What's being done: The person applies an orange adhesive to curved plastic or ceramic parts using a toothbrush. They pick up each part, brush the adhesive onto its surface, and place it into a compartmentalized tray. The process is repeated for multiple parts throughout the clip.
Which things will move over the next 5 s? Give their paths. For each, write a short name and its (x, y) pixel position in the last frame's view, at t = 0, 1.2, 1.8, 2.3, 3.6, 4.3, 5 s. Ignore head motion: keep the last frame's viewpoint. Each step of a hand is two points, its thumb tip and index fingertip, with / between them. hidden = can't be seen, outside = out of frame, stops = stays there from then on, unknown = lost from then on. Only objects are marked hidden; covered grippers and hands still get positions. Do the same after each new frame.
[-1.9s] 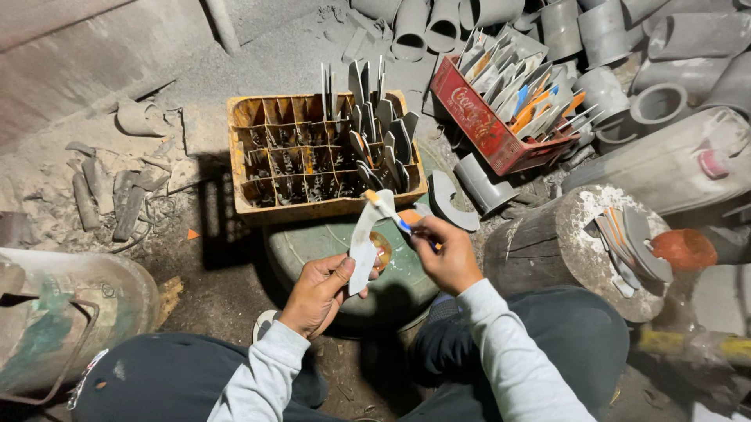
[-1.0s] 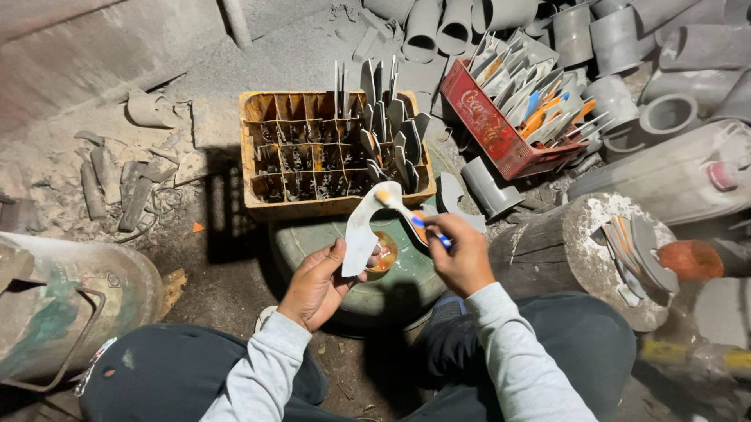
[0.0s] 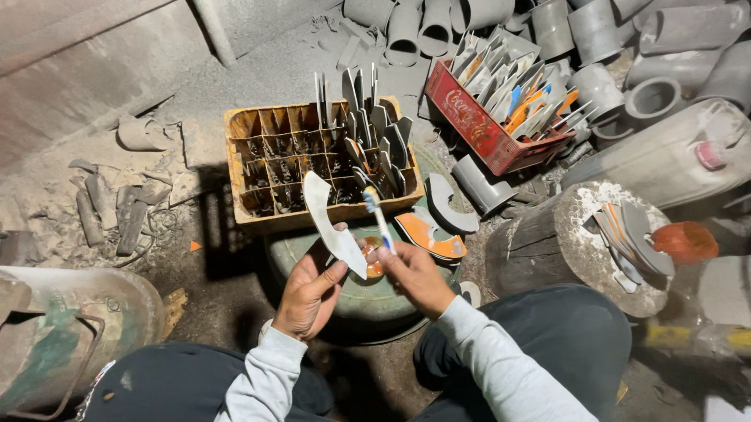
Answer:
blue and white toothbrush: (381, 225) (397, 250) (403, 253) (386, 262) (394, 241) (400, 242) (401, 247)
light grey curved flat part: (327, 229) (329, 247) (332, 255) (346, 254) (352, 256) (349, 251) (336, 240)
left hand: (343, 264)/(345, 228) (308, 278)/(312, 251) (315, 287)/(318, 258) (326, 284)/(332, 260) (335, 287)/(334, 269) (338, 284)/(337, 259) (323, 273)/(320, 243)
right hand: (385, 251)/(373, 263) (416, 268)/(414, 250) (421, 258)/(422, 259) (411, 274)/(403, 258) (412, 257)/(407, 245) (422, 253)/(415, 241) (414, 258)/(412, 245)

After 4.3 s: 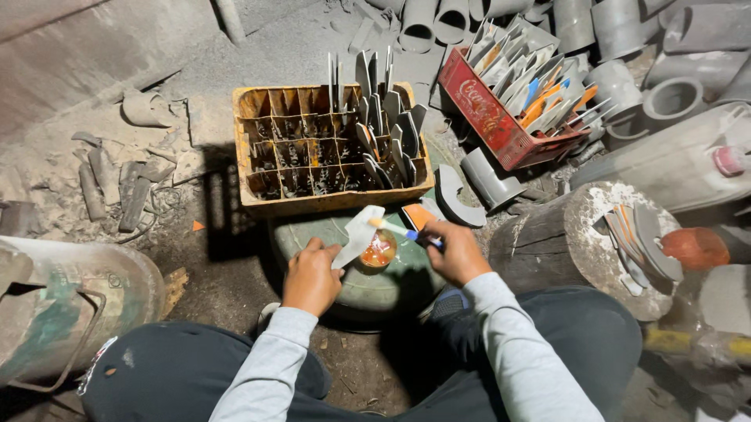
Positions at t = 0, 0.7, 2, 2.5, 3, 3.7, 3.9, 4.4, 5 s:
blue and white toothbrush: (406, 233) (406, 238) (416, 160) (414, 147) (336, 63) (336, 46) (425, 94) (522, 136) (521, 132)
light grey curved flat part: (354, 240) (342, 229) (368, 220) (369, 223) (339, 113) stops
orange curved flat part: (421, 219) (421, 219) (421, 219) (421, 219) (421, 219) (421, 219) (421, 219) (453, 222) (439, 237)
left hand: (342, 273)/(342, 248) (328, 261)/(326, 231) (343, 252)/(336, 221) (357, 262)/(319, 194) (331, 236)/(280, 180) (360, 248)/(350, 224) (401, 264)/(408, 248) (438, 227)/(444, 226) (421, 245)/(420, 247)
right hand: (428, 245)/(421, 233) (418, 249)/(417, 236) (409, 198)/(387, 177) (400, 181)/(382, 169) (333, 95)/(344, 88) (335, 90)/(344, 57) (417, 134)/(421, 107) (510, 162)/(515, 146) (510, 156)/(518, 140)

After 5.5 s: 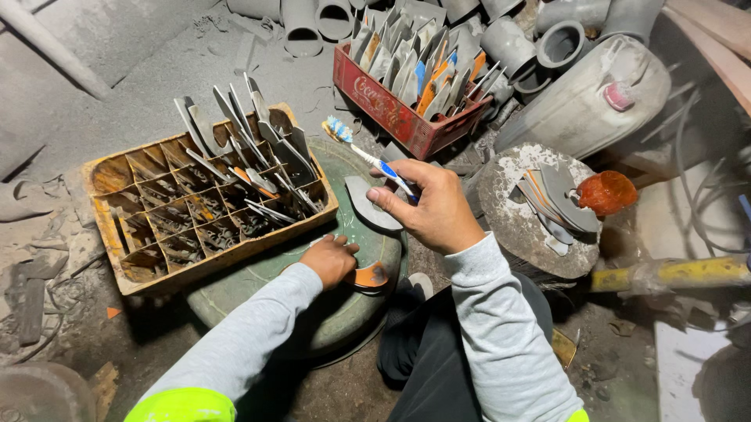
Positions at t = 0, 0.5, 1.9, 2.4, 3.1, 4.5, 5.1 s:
blue and white toothbrush: (378, 164) (381, 146) (344, 318) (298, 297) (294, 277) (290, 303) (317, 258)
orange curved flat part: (358, 272) (358, 260) (190, 309) (245, 313) (243, 314) (242, 307) (244, 316)
left hand: (344, 272)/(345, 269) (338, 287)/(340, 271) (180, 331)/(204, 304) (222, 329)/(257, 317) (221, 339)/(260, 328) (222, 335)/(258, 319) (227, 343)/(263, 329)
right hand: (372, 194)/(379, 174) (407, 176)/(404, 165) (356, 325)/(354, 310) (317, 296)/(312, 283) (315, 294)/(307, 279) (312, 304)/(302, 292) (336, 271)/(333, 257)

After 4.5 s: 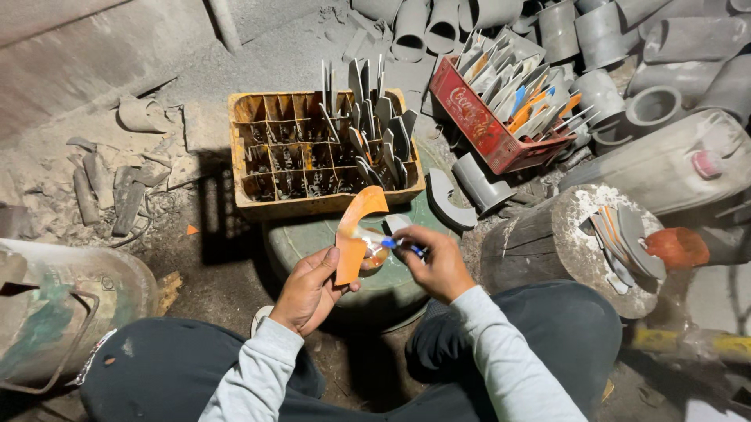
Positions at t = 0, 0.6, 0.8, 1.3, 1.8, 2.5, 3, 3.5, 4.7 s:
blue and white toothbrush: (385, 243) (416, 212) (412, 216) (381, 253) (403, 225) (421, 209) (402, 216) (401, 224) (410, 272)
orange curved flat part: (350, 232) (353, 238) (353, 236) (348, 234) (349, 237) (349, 234) (338, 243) (364, 274) (333, 245)
left hand: (330, 250)/(356, 248) (335, 255)/(362, 256) (336, 255)/(363, 255) (330, 248)/(358, 252) (329, 249)/(357, 255) (332, 254)/(358, 250) (360, 274)/(343, 222) (341, 296)/(350, 267) (315, 275)/(315, 249)
right hand: (404, 248)/(398, 236) (431, 226)/(430, 214) (435, 225)/(433, 214) (403, 258)/(397, 245) (416, 244)/(410, 230) (433, 221)/(430, 213) (396, 242)/(391, 259) (406, 244)/(406, 258) (426, 280)/(421, 268)

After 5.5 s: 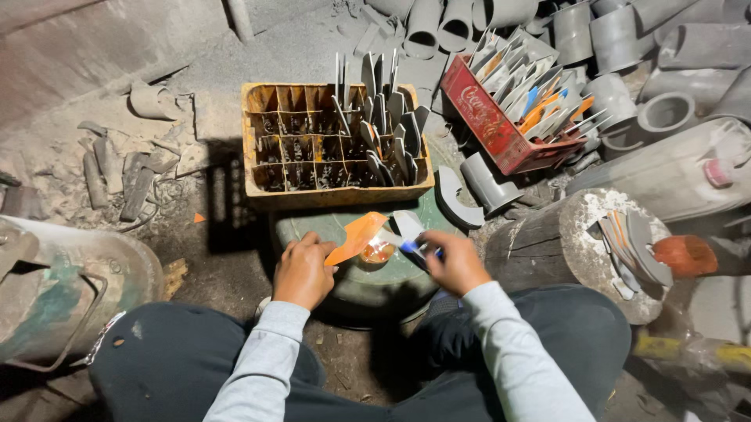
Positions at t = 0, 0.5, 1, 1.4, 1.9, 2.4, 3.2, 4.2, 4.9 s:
blue and white toothbrush: (401, 244) (407, 241) (393, 255) (390, 248) (422, 229) (414, 224) (393, 244) (401, 240) (394, 243)
orange curved flat part: (352, 243) (355, 241) (360, 244) (361, 246) (359, 237) (357, 237) (329, 223) (353, 227) (360, 238)
left hand: (333, 272)/(335, 250) (336, 270)/(338, 245) (340, 274)/(341, 250) (340, 273)/(342, 254) (342, 268)/(342, 246) (348, 268)/(342, 246) (326, 256)/(312, 224) (334, 242)/(359, 243) (340, 254)/(367, 258)
right hand: (422, 253)/(418, 242) (429, 252)/(423, 238) (420, 260)/(412, 246) (416, 254)/(411, 241) (431, 239)/(430, 227) (431, 239)/(427, 228) (410, 254)/(404, 242) (419, 245)/(418, 235) (422, 243)/(418, 232)

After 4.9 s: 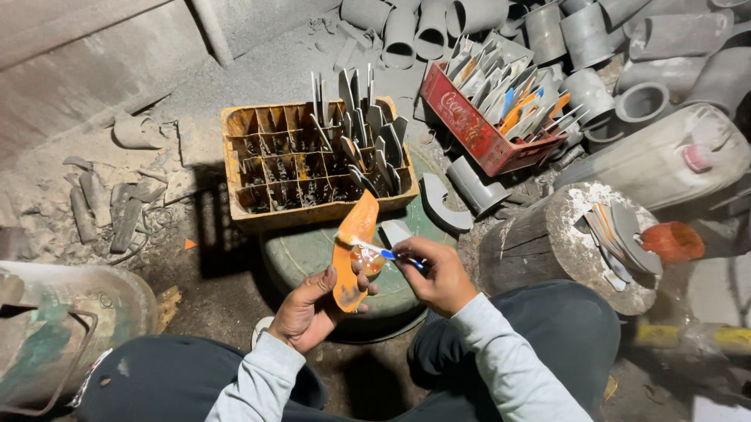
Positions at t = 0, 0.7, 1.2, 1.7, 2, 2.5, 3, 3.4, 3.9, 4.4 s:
blue and white toothbrush: (384, 252) (421, 220) (410, 249) (394, 249) (406, 267) (386, 251) (395, 231) (408, 220) (438, 199) (372, 260)
orange curved flat part: (349, 250) (356, 254) (340, 237) (342, 238) (328, 237) (344, 247) (345, 251) (344, 252) (332, 233) (341, 233)
left hand: (329, 268)/(357, 269) (331, 270)/(361, 272) (320, 257)/(348, 256) (340, 271)/(328, 257) (327, 260)/(332, 259) (324, 259)/(351, 265) (327, 266)/(354, 272) (322, 264)/(351, 272) (324, 272)/(347, 258) (342, 282)/(356, 260)
right hand: (411, 250)/(407, 239) (437, 232)/(436, 222) (431, 253)/(429, 245) (409, 262)/(409, 253) (427, 275)/(426, 269) (405, 259)/(404, 250) (410, 242)/(407, 233) (424, 233)/(424, 221) (436, 222)/(427, 214) (363, 289)/(375, 267)

